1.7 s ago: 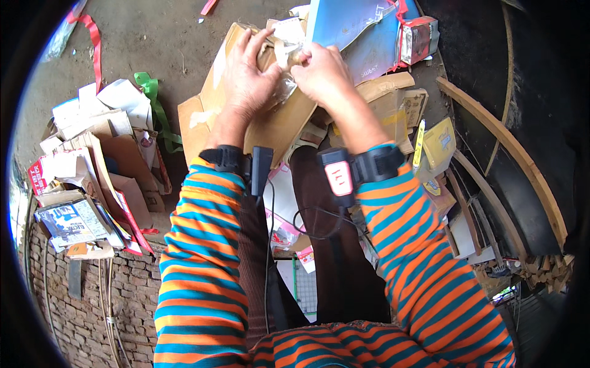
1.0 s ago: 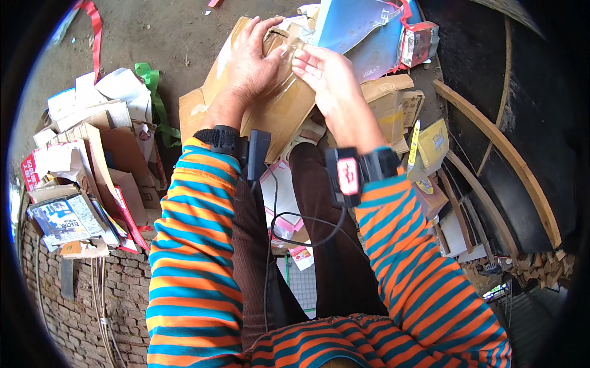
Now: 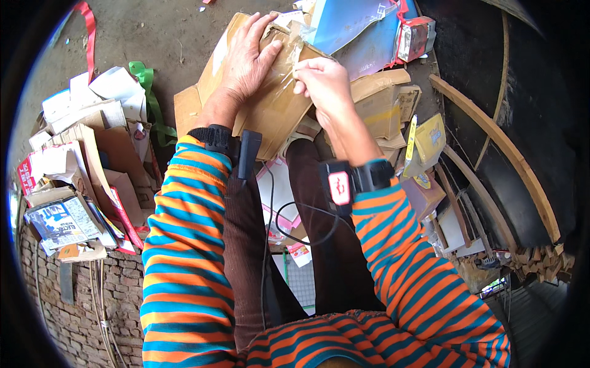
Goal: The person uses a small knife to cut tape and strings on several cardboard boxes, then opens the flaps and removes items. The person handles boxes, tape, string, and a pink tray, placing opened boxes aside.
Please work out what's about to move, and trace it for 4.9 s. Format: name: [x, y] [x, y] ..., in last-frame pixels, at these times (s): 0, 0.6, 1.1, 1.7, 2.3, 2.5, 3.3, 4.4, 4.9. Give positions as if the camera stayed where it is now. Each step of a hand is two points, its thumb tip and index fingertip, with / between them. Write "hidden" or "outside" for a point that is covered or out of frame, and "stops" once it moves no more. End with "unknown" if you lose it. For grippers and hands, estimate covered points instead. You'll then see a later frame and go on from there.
strip of clear packing tape: [292, 57] [302, 63] [312, 72] [296, 75] [292, 72] [291, 70] [287, 72] [280, 74] [275, 80]
left hand: [280, 45]/[275, 16] [288, 54]/[282, 24] [300, 64]/[293, 31] [272, 131]/[236, 80] [271, 128]/[232, 74] [270, 127]/[230, 73] [264, 124]/[225, 69] [266, 123]/[227, 68] [272, 133]/[237, 78]
right hand: [297, 72]/[302, 73] [298, 86]/[305, 81] [302, 100]/[317, 93] [301, 84]/[303, 91] [288, 96]/[304, 93] [287, 87]/[297, 91] [290, 100]/[298, 95] [284, 84]/[283, 87] [284, 59]/[281, 69]

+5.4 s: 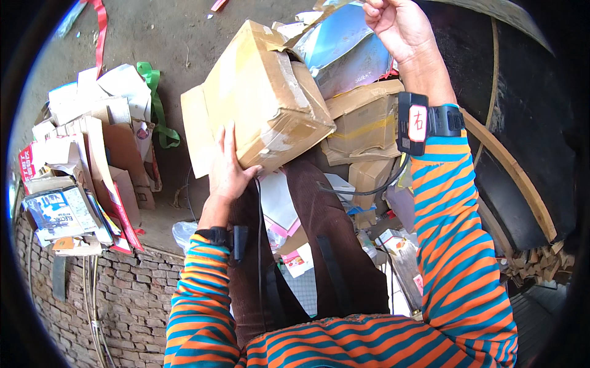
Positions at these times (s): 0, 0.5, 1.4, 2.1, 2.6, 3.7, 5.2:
brown taped cardboard box: [261, 99] [246, 56] [277, 48] [266, 38] [270, 41] [287, 54] [293, 78]
strip of clear packing tape: [318, 17] [248, 71] [313, 149] [351, 85] [304, 111] [417, 31] [372, 30]
left hand: [253, 168]/[226, 123] [290, 96]/[256, 60] [252, 45]/[251, 37] [255, 46]/[251, 46] [260, 47]/[254, 47] [276, 50]/[267, 28] [283, 91]/[279, 65]
right hand: outside [331, 54]/[306, 51] [297, 123]/[294, 126] [397, 118]/[397, 120] [284, 92]/[279, 98] [376, 20]/[363, 38] [329, 112]/[320, 79]

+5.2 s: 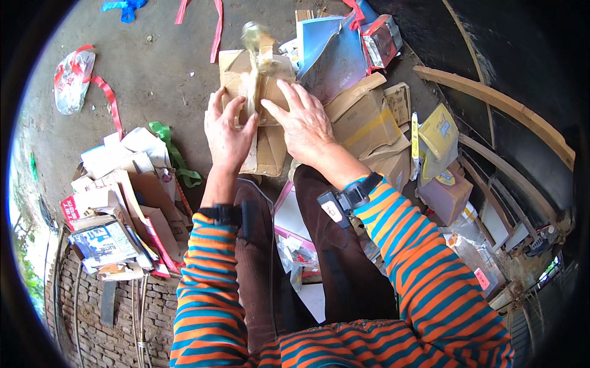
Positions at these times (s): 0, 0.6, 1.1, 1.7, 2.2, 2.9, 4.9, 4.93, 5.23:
left hand: [249, 120]/[237, 101] [247, 330]/[245, 329] [229, 326]/[226, 321] [214, 310]/[209, 301] [207, 302]/[203, 291] [195, 310]/[191, 298] unknown
right hand: [290, 124]/[270, 100] [434, 206]/[430, 202] [454, 227]/[448, 214] [457, 256]/[451, 243] [442, 271]/[440, 257] [420, 283]/[419, 271] unknown

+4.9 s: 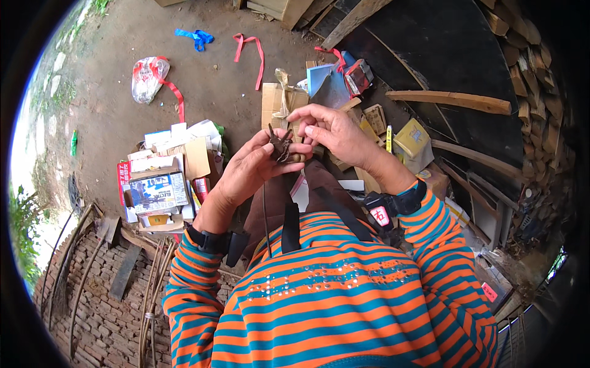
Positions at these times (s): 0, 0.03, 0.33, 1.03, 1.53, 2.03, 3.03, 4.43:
small folding knife with keys: [280, 147] [280, 146] [276, 138] [302, 121] [310, 135] [302, 138] [301, 142] [305, 137]
left hand: [271, 145]/[293, 133] [270, 143]/[291, 132] [264, 132]/[282, 121] [287, 127]/[284, 114] [308, 134]/[309, 133] [302, 144]/[300, 144] [302, 144]/[301, 151] [293, 125]/[294, 113]
right hand: [308, 126]/[294, 121] [306, 126]/[293, 123] [305, 127]/[289, 125] [310, 123]/[306, 124] [307, 127]/[309, 128] [304, 137]/[307, 135] [304, 143]/[306, 147] [310, 142]/[310, 149]

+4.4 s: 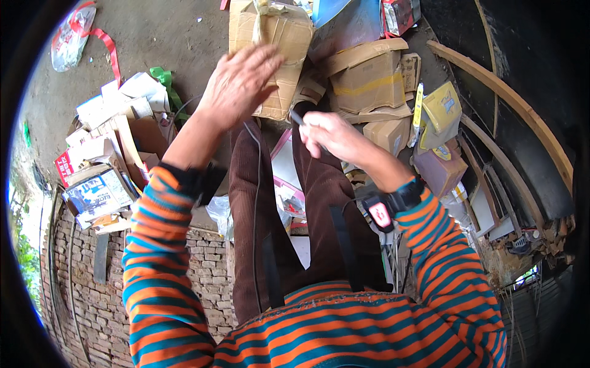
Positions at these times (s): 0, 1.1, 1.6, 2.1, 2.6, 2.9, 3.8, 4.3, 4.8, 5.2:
brown taped cardboard box: [274, 46] [269, 45] [274, 38] [269, 39] [265, 41] [266, 40] [273, 36] [269, 33] [273, 34] [267, 29]
strip of clear packing tape: [261, 11] [261, 11] [261, 11] [261, 11] [261, 11] [261, 11] [261, 11] [261, 11] [261, 11] [200, 39]
small folding knife with keys: [298, 119] [278, 67] [314, 34] [290, 32] [296, 23] hidden hidden hidden hidden [293, 37]
left hand: [274, 90]/[278, 65] [265, 61]/[250, 19] [266, 51]/[237, 14] [268, 48]/[239, 14] [250, 56]/[244, 17] [250, 56]/[248, 17] [253, 52]/[248, 20] [252, 52]/[244, 23] [262, 55]/[251, 25] [254, 67]/[254, 62]
right hand: [305, 133]/[305, 142] [273, 75]/[279, 78] [319, 29]/[322, 34] [301, 33]/[301, 30] [302, 30]/[307, 32] [289, 38]/[295, 36] [291, 38]/[300, 36] [291, 42]/[294, 42] [292, 90]/[297, 88] [296, 50]/[301, 51]

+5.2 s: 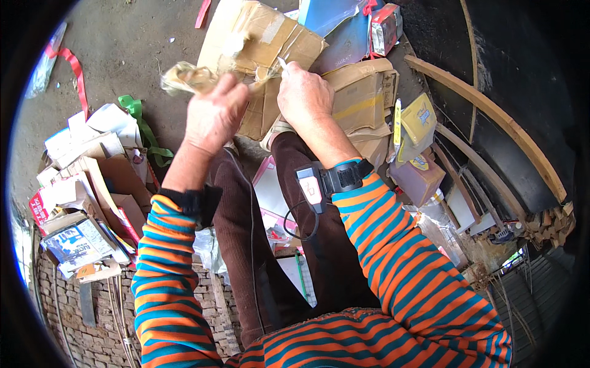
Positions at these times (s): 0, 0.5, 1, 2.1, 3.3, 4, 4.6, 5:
brown taped cardboard box: [260, 57] [260, 58] [265, 66] [263, 55] [276, 58] [278, 54] [263, 55] [254, 57]
strip of clear packing tape: [191, 78] [189, 75] [189, 75] [213, 68] [253, 1] stops
small folding knife with keys: [283, 64] hidden hidden [302, 47] [320, 33] [307, 48] [310, 50] [312, 52]
left hand: [240, 101]/[240, 95] [252, 73]/[232, 41] [257, 57]/[242, 27] [256, 96]/[239, 100] [267, 49]/[269, 7] [264, 50]/[284, 14] [235, 43]/[252, 3] [220, 50]/[220, 9]
right hand: [287, 80]/[291, 80] [270, 93]/[271, 96] [288, 122]/[291, 124] [286, 65]/[319, 36] [294, 36]/[329, 46] [289, 56]/[308, 62] [291, 65]/[299, 64] [307, 57]/[317, 53]

